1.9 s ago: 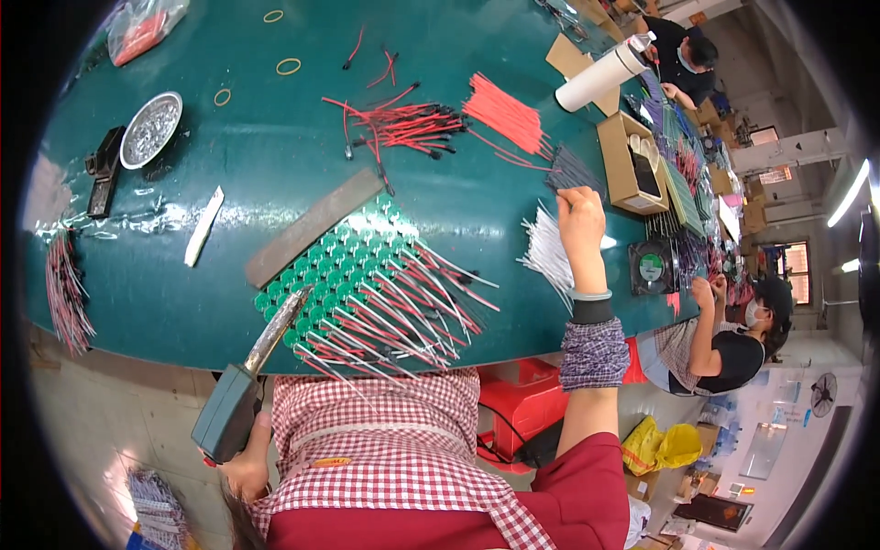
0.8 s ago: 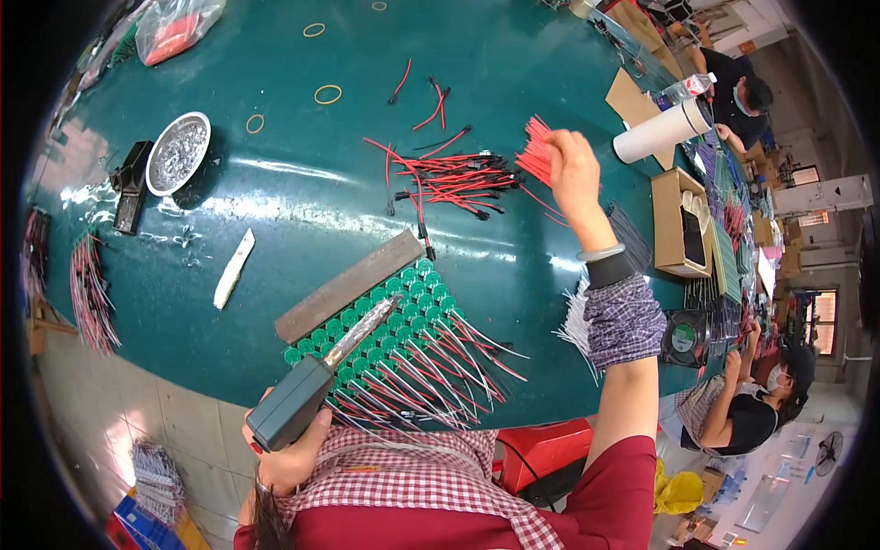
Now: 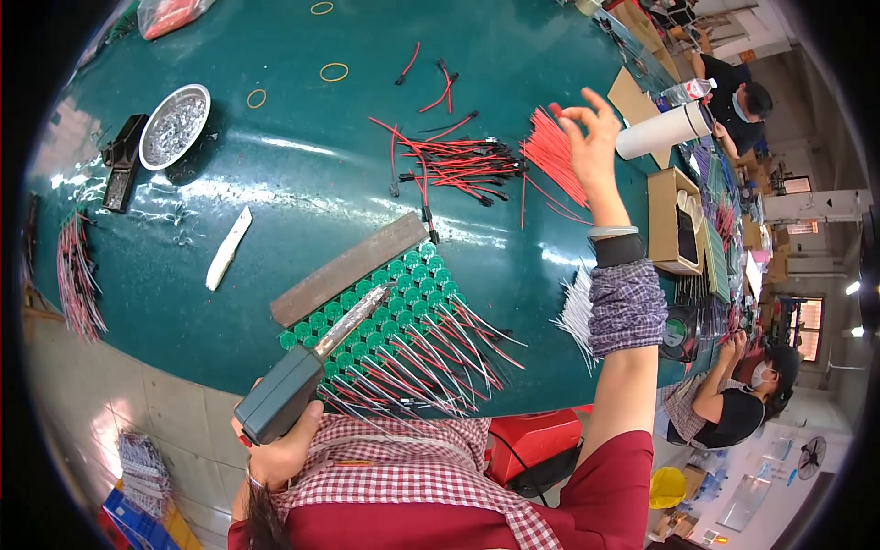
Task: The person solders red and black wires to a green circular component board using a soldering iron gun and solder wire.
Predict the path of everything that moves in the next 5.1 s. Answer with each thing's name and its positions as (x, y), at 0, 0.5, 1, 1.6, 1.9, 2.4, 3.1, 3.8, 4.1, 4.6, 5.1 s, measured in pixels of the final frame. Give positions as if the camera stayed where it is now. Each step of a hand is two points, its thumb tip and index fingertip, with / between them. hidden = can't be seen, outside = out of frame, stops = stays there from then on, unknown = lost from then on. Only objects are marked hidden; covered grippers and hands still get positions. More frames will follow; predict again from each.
dark teal soldering gun: (296, 378) (312, 375) (305, 376) (311, 371) (308, 370) (293, 350) (360, 366) (369, 371) (356, 373) (349, 375) (351, 381)
small bunch of red wires: (560, 117) (543, 139) (572, 108) (601, 104) (599, 88) (580, 237) (495, 325) (496, 328) (496, 327) (494, 330) (484, 341)
left hand: (316, 406)/(296, 377) (328, 404)/(315, 378) (320, 404)/(308, 378) (327, 399)/(316, 375) (326, 398)/(313, 374) (323, 402)/(302, 350) (363, 392)/(359, 369) (365, 396)/(357, 378) (361, 399)/(353, 377) (354, 400)/(345, 373) (352, 406)/(344, 384)
right hand: (562, 121)/(563, 115) (563, 156)/(554, 145) (569, 105)/(567, 96) (599, 83)/(595, 76) (600, 90)/(596, 81) (525, 240)/(522, 233) (463, 322)/(461, 301) (464, 326)/(461, 300) (463, 324)/(461, 301) (462, 323)/(461, 302) (449, 334)/(448, 311)

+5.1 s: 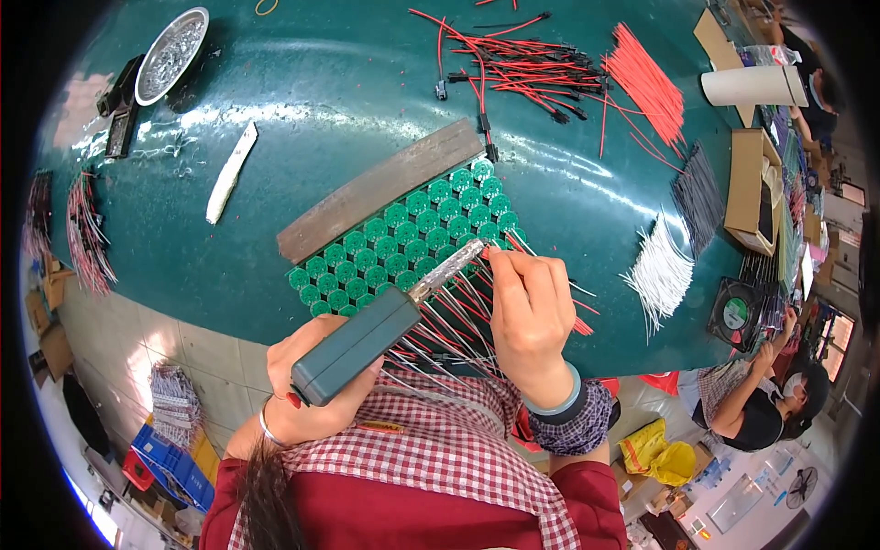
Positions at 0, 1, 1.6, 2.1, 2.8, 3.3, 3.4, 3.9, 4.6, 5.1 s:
dark teal soldering gun: (373, 331) (359, 340) (358, 345) (350, 353) (340, 357) (345, 357) (345, 357) (337, 362) (327, 366) (334, 366)
small bunch of red wires: (540, 293) (534, 296) (521, 302) (520, 305) (503, 311) (502, 312) (502, 313) (502, 313) (484, 321) (485, 321)
left hand: (373, 360)/(364, 335) (360, 366)/(351, 341) (358, 375)/(350, 348) (354, 375)/(346, 346) (344, 380)/(330, 354) (343, 382)/(336, 354) (344, 381)/(337, 356) (343, 382)/(328, 360) (335, 388)/(321, 365) (334, 389)/(325, 363)
right hand: (499, 278)/(501, 250) (495, 283)/(497, 255) (483, 287)/(483, 260) (481, 286)/(482, 259) (468, 292)/(465, 271) (467, 297)/(465, 270) (466, 297)/(466, 271) (466, 296)/(466, 271) (452, 305)/(447, 284) (449, 303)/(447, 279)

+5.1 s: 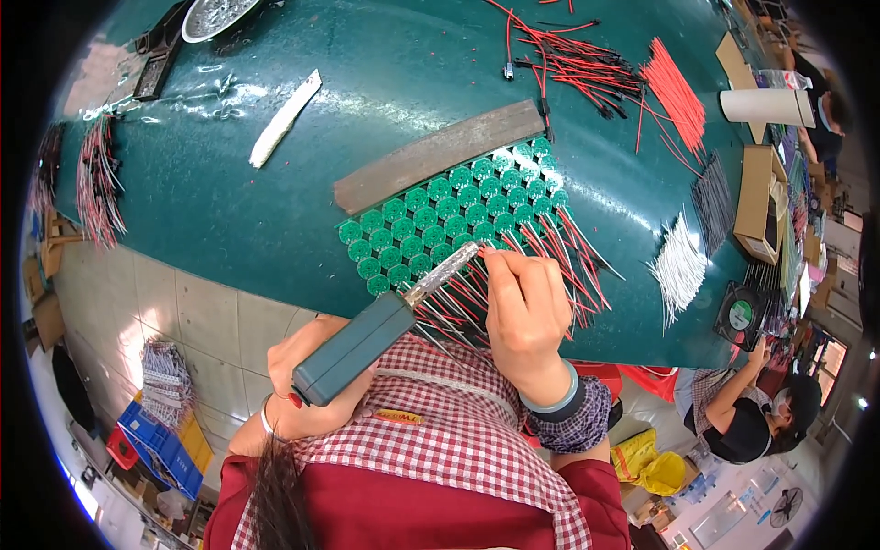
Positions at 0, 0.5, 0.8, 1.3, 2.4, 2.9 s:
dark teal soldering gun: (370, 333) (355, 338) (353, 338) (353, 343) (343, 351) (337, 352)
small bunch of red wires: (529, 293) (528, 292) (527, 291) (512, 300) (511, 301) (498, 307)
left hand: (366, 359)/(361, 329) (362, 361)/(358, 335) (360, 364)/(351, 335) (352, 370)/(344, 340) (348, 374)/(339, 346) (340, 374)/(333, 356)
right hand: (493, 274)/(496, 249) (494, 275)/(496, 249) (494, 272)/(496, 246) (478, 281)/(477, 261) (477, 284)/(477, 258) (466, 294)/(461, 267)

